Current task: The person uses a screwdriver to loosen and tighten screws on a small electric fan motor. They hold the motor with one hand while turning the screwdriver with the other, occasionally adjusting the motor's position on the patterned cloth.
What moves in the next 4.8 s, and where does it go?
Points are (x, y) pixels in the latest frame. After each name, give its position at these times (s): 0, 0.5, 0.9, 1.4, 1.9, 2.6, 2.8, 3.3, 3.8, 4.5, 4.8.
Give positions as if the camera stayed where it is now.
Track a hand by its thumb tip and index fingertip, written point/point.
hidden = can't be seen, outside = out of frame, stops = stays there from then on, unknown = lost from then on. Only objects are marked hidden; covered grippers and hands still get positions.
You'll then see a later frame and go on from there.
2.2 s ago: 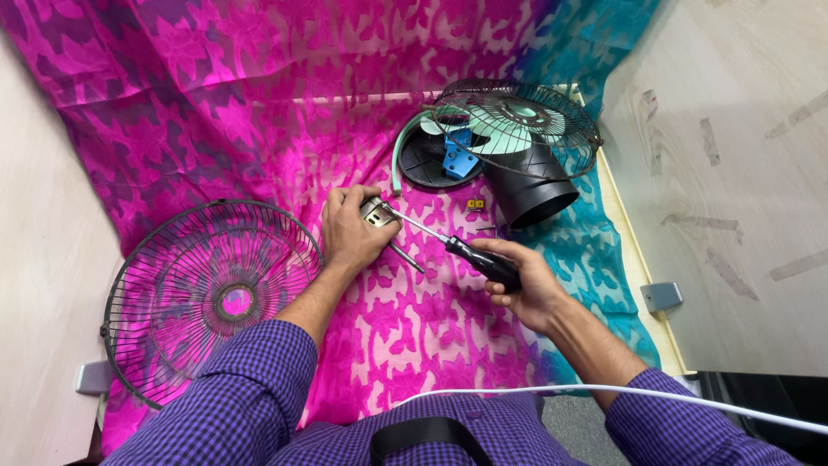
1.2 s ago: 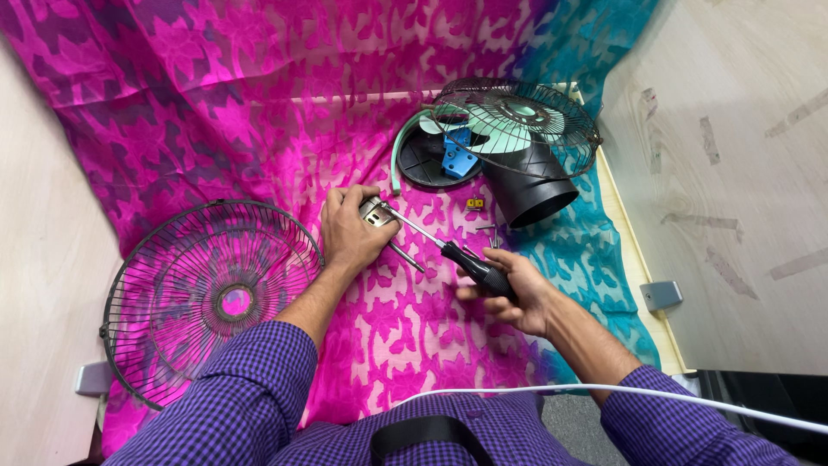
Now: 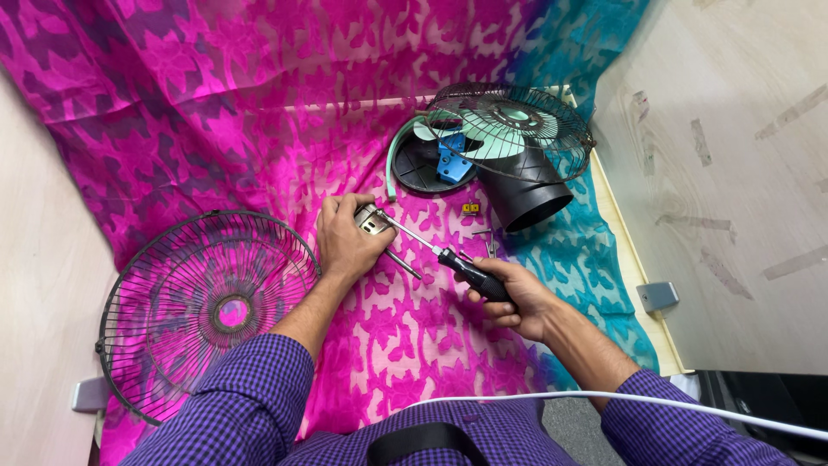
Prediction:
right hand: (478, 260)/(467, 278) (483, 257)/(462, 279) (475, 259)/(463, 256) (476, 267)/(467, 260) (473, 261)/(467, 278) (469, 268)/(460, 276) (475, 260)/(464, 270) (475, 258)/(455, 273) (479, 255)/(463, 273) (478, 262)/(462, 252) (483, 258)/(460, 257)

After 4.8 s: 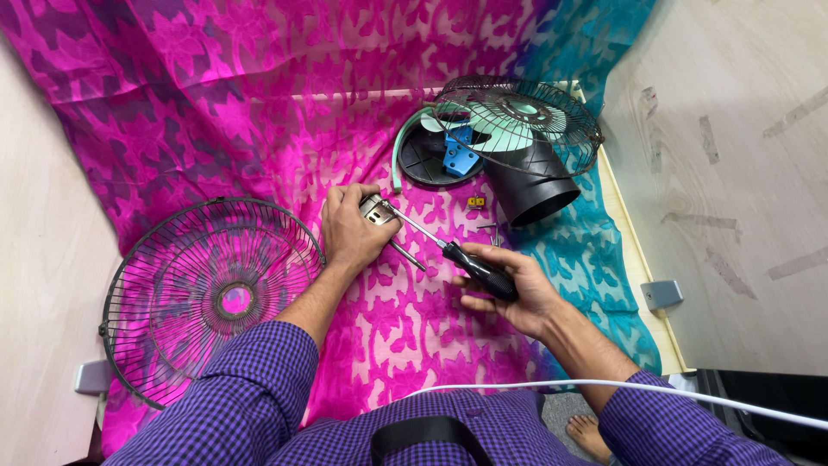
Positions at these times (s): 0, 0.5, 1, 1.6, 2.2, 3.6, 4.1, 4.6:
right hand: (487, 251)/(464, 250) (467, 263)/(461, 259) (469, 263)/(464, 269) (489, 254)/(467, 256) (480, 255)/(463, 271) (475, 255)/(466, 264) (472, 257)/(458, 273) (457, 262)/(452, 275)

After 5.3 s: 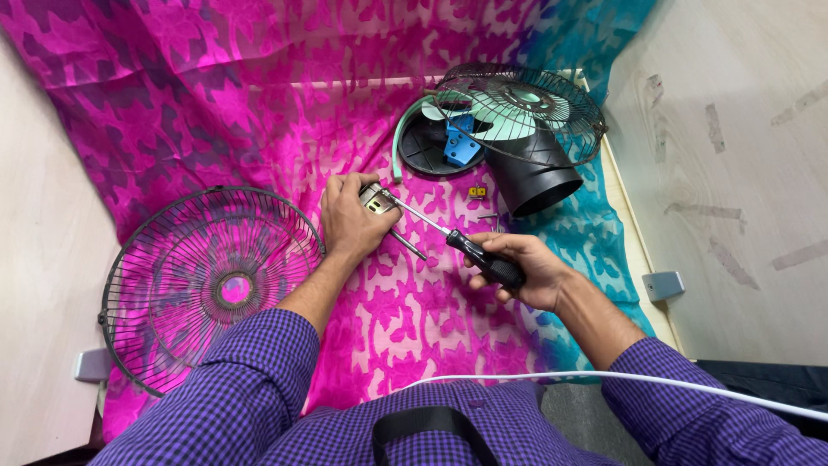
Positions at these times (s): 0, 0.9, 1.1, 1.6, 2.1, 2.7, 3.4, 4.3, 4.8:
right hand: (486, 240)/(464, 243) (492, 217)/(477, 241) (484, 235)/(477, 236) (479, 231)/(468, 247) (462, 261)/(462, 249) (459, 254)/(456, 249) (464, 249)/(456, 257) (466, 257)/(461, 239) (494, 223)/(477, 222)

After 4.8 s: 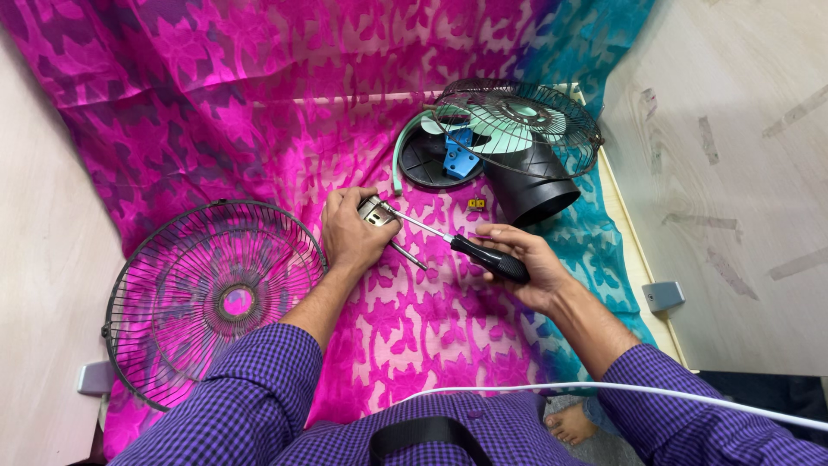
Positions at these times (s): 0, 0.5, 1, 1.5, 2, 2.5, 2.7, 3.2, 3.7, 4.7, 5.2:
black-handled screwdriver: (461, 243) (459, 252) (454, 255) (452, 254) (448, 262) (448, 266) (446, 271) (448, 269) (452, 260) (448, 263) (463, 267)
right hand: (492, 233)/(476, 232) (470, 264)/(469, 258) (463, 259)/(461, 269) (459, 251)/(455, 264) (445, 275)/(444, 261) (443, 255)/(433, 263) (437, 263)/(431, 263) (425, 266)/(429, 271) (434, 246)/(432, 259) (421, 250)/(433, 249) (432, 247)/(444, 247)

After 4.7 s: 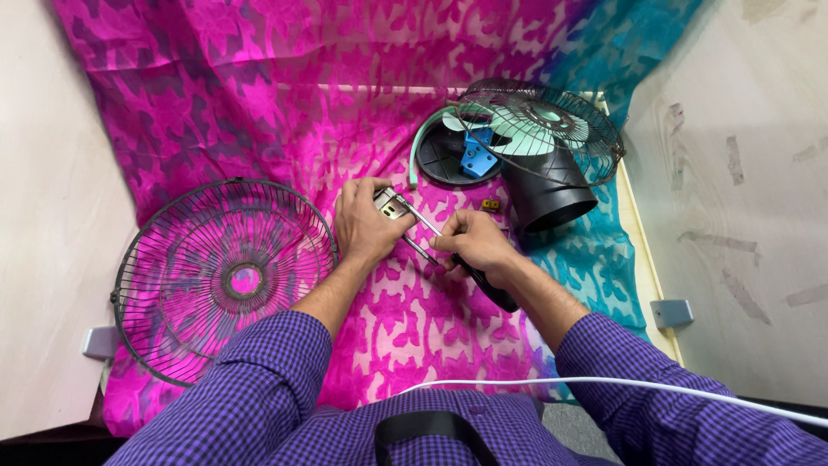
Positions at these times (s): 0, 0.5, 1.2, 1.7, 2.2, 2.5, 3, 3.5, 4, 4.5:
black-handled screwdriver: (458, 258) (473, 263) (447, 230) (446, 224) (484, 236) (492, 237) (490, 232) (490, 219) (484, 224) (485, 231)
long silver screw: (400, 198) (400, 198) (403, 205) (406, 203) (436, 201) (437, 200) (429, 202) (425, 204) (422, 209) (424, 218)
left hand: (412, 216)/(385, 186) (413, 218)/(386, 186) (382, 187)/(388, 188) (379, 183)/(385, 184) (378, 168)/(381, 167) (412, 196)/(424, 195) (405, 199)/(419, 197) (406, 200)/(416, 208) (404, 205)/(412, 205) (405, 213)/(414, 219)
right hand: (432, 242)/(444, 243) (444, 240)/(455, 242) (406, 208)/(408, 201) (412, 205)/(415, 198) (447, 208)/(447, 206) (452, 205)/(454, 200) (446, 208)/(444, 201) (442, 208)/(440, 195) (439, 213)/(438, 208) (438, 224)/(436, 212)

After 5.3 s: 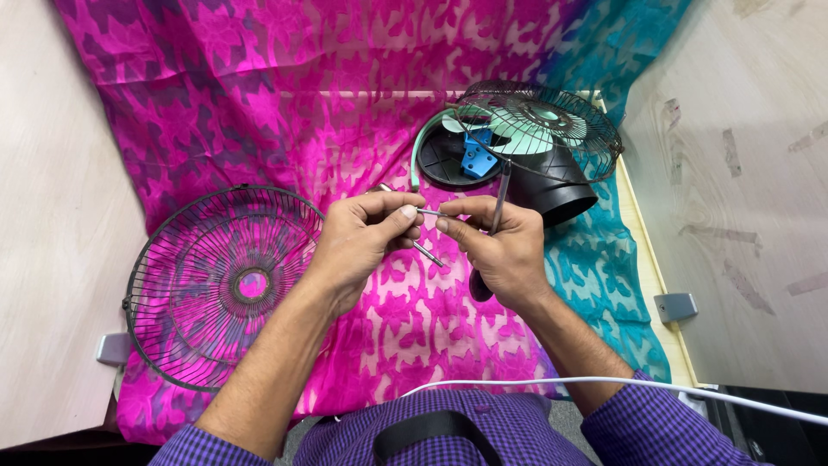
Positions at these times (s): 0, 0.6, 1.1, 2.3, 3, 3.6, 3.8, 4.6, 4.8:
black-handled screwdriver: (494, 230) (487, 230) (495, 228) (485, 217) stops
long silver screw: (428, 212) (428, 202) (432, 200) (432, 194) stops
left hand: (411, 209)/(421, 200) (412, 201)/(417, 185) (414, 199)/(419, 186) stops
right hand: (444, 223)/(442, 211) (443, 212)/(439, 211) (446, 212)/(448, 203) (450, 189)/(442, 204) (434, 200)/(430, 193) stops

